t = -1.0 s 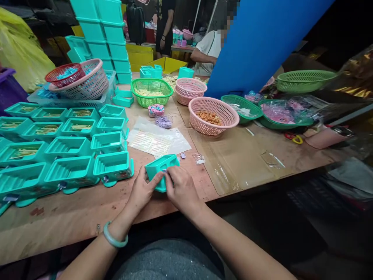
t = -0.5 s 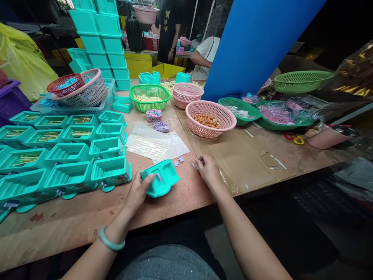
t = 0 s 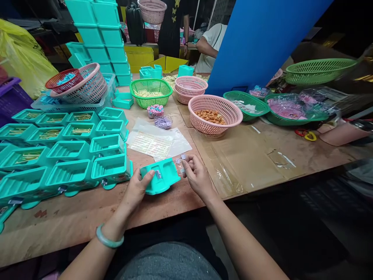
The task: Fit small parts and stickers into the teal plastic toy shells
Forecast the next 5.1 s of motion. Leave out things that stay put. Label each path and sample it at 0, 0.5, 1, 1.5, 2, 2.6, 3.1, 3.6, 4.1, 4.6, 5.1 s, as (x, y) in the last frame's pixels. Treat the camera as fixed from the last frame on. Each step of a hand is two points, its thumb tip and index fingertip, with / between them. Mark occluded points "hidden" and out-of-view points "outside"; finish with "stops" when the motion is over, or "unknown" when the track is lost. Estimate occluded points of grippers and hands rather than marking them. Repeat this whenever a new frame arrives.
teal plastic toy shell: (160, 176) (160, 176) (175, 143) (187, 136) (173, 153) (157, 176) (156, 182) (156, 180) (155, 186) (152, 191) (152, 188)
small purple plastic part: (159, 175) (160, 176) (170, 142) (187, 137) (170, 154) (156, 174) (152, 180) (150, 183) (148, 187) (144, 192) (143, 185)
small brown toy figure: hidden hidden hidden (208, 127) (204, 122) (168, 173) (167, 179) (163, 179) (164, 186) (163, 189) (161, 183)
clear plastic window piece: hidden hidden hidden hidden (193, 153) (193, 153) (168, 182) (163, 182) (164, 190) (163, 192) (162, 187)
left hand: (155, 169)/(153, 170) (156, 170)/(153, 172) (164, 136)/(166, 139) (183, 130)/(179, 134) (166, 145)/(164, 147) (150, 167)/(152, 168) (148, 171)/(150, 172) (152, 173)/(141, 162) (159, 192)/(139, 164) (157, 201)/(136, 167) (152, 188)/(138, 167)
right hand: (181, 161)/(185, 165) (182, 163)/(180, 164) (200, 132)/(196, 136) (207, 133)/(207, 131) (203, 125)/(200, 124) (181, 160)/(177, 154) (165, 176)/(162, 165) (161, 175)/(164, 170) (159, 181)/(164, 177) (158, 197)/(158, 176) (163, 186)/(161, 166)

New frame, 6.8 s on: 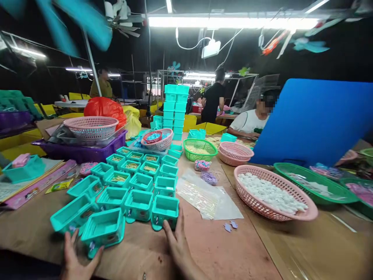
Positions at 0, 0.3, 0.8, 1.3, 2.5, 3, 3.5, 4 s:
stack of teal toy shells: (175, 98) (175, 98) (175, 98) (175, 98) (175, 110) (182, 104) (255, 120) outside
right hand: (167, 219)/(179, 203) (165, 224)/(175, 205) (211, 156)/(203, 155) (197, 118)/(191, 123) (188, 106)/(181, 110) (195, 102)/(191, 104) (300, 122)/(286, 130) unknown

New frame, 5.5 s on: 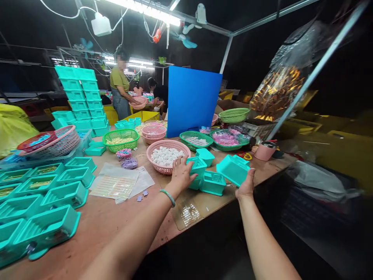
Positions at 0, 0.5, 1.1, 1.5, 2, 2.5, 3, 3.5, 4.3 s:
teal plastic toy shell: (196, 170) (132, 223) (104, 228) (104, 219) (105, 214) (109, 213) stops
small purple plastic part: hidden hidden (134, 199) (132, 199) (121, 198) (108, 205) (109, 208) (109, 211) hidden
left hand: (196, 175)/(197, 164) (122, 231)/(131, 227) (81, 230)/(99, 224) (89, 214)/(98, 213) (94, 207)/(100, 213) (105, 206)/(107, 204) (109, 208)/(108, 204) (106, 209)/(107, 205) (110, 208)/(109, 204)
right hand: (255, 168)/(242, 165) (239, 174)/(244, 175) (112, 254)/(114, 227) (135, 201)/(132, 198) (121, 200)/(124, 199) (112, 208)/(113, 208) (116, 211)/(113, 213) (112, 218)/(114, 208) (118, 210)/(117, 219)

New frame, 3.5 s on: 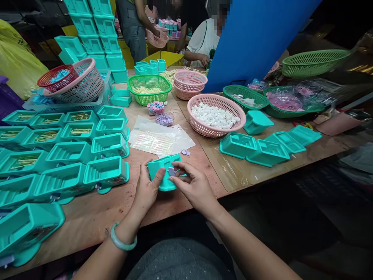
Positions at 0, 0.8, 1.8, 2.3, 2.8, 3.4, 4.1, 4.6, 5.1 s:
teal plastic toy shell: (165, 172) (167, 170) (170, 162) (194, 134) (168, 161) (158, 166) (149, 144) (151, 144) (153, 145)
small purple plastic part: (171, 171) hidden (178, 159) (193, 130) (166, 155) (154, 161) (144, 140) (147, 141) (149, 141)
small white toy figure: hidden hidden hidden (212, 119) (187, 159) (167, 164) (155, 139) (157, 140) (159, 140)
left hand: (163, 167)/(153, 161) (167, 166)/(156, 160) (171, 160)/(161, 158) (191, 127)/(185, 132) (160, 153)/(160, 155) (151, 160)/(152, 161) (143, 150)/(142, 147) unknown
right hand: (171, 176)/(170, 167) (174, 169)/(176, 177) (176, 164)/(174, 171) (211, 124)/(210, 120) (191, 158)/(183, 158) (172, 159)/(170, 163) (169, 92)/(167, 91) unknown

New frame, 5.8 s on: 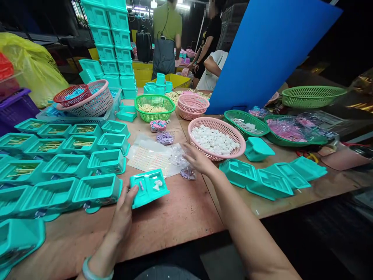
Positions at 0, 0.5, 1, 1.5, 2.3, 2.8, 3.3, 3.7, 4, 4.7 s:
teal plastic toy shell: (149, 187) (154, 195) (156, 201) (158, 201) (159, 201) (158, 203) (156, 203) (152, 204) (151, 205) (153, 218)
small purple plastic part: (141, 186) (149, 194) (153, 199) (156, 199) (159, 199) (157, 202) (148, 205) (142, 205) (142, 206) (144, 220)
small white toy figure: (157, 184) (163, 192) (166, 197) (168, 198) (170, 197) (169, 199) (164, 201) (160, 199) (160, 202) hidden
clear plastic window piece: hidden (196, 181) (185, 188) (182, 188) (180, 189) (169, 197) (164, 204) (159, 203) (159, 204) (163, 218)
left hand: (136, 183)/(138, 179) (145, 193)/(145, 189) (153, 198)/(147, 193) (155, 198)/(149, 193) (158, 197)/(149, 192) (156, 199)/(149, 192) (162, 207)/(139, 180) (155, 209)/(136, 184) (155, 211)/(136, 184) (158, 227)/(140, 190)
right hand: (183, 155)/(182, 145) (193, 176)/(196, 181) (183, 184)/(181, 186) (186, 183)/(185, 187) (182, 185)/(180, 189) (171, 196)/(172, 189) (163, 201)/(162, 187) (158, 199)/(156, 181) (159, 208)/(158, 182) (160, 211)/(160, 195)

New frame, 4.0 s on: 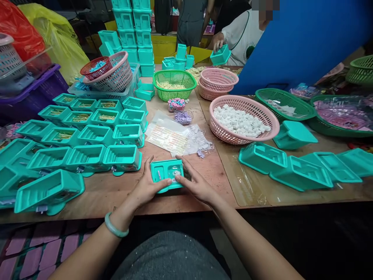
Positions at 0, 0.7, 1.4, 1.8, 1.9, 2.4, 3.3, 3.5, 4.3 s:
teal plastic toy shell: (168, 174) (170, 184) (122, 187) (116, 185) (115, 185) (106, 182) stops
teal plastic toy shell: (262, 158) (262, 158) (262, 158) (262, 158) (262, 158) (263, 154) (172, 174) (174, 178) (182, 175)
small purple plastic part: (160, 174) (161, 185) hidden hidden hidden hidden hidden hidden hidden
clear plastic window piece: (175, 174) (178, 186) hidden hidden hidden hidden hidden hidden hidden
small purple plastic part: hidden hidden hidden hidden hidden hidden hidden (206, 153) (187, 177)
left hand: (172, 179)/(154, 156) (173, 192)/(157, 161) (118, 198)/(103, 176) unknown
right hand: (176, 176)/(175, 155) (176, 178)/(176, 167) (138, 198)/(137, 176) (181, 181)/(178, 168) (189, 179)/(186, 167) (252, 154)/(251, 145) (202, 152)/(200, 153) (205, 153)/(204, 156) (189, 178)/(186, 182)

